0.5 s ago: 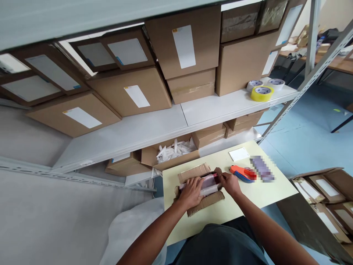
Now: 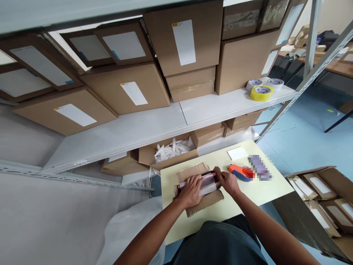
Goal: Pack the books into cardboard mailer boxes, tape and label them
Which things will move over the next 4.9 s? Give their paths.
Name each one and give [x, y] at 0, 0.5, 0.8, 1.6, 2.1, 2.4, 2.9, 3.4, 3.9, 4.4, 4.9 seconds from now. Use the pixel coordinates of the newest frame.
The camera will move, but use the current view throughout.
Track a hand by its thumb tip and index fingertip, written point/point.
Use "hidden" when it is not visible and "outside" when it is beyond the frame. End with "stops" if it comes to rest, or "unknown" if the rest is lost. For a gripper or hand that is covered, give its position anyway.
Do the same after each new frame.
plastic-wrapped red and white book: [199, 185] [199, 187] [199, 188] [197, 189] [197, 195] [198, 194] [197, 195] [197, 194] [197, 193] [198, 195] [197, 196]
left hand: [201, 195]/[205, 179] [200, 197]/[205, 180] [198, 196]/[206, 183] [203, 200]/[202, 180] [183, 200]/[185, 193] [183, 193]/[184, 192] [183, 194]/[184, 193] [180, 197]/[176, 188] [182, 202]/[185, 193] [185, 201]/[189, 193] [185, 202]/[190, 196]
right hand: [219, 173]/[221, 181] [219, 174]/[222, 182] [217, 178]/[218, 181] [206, 195]/[205, 192] [208, 191]/[208, 193] [207, 192]/[207, 192] [201, 196]/[198, 192] [197, 195]/[199, 191] [196, 190]/[197, 189] [196, 192]/[195, 191] [201, 191]/[199, 187]

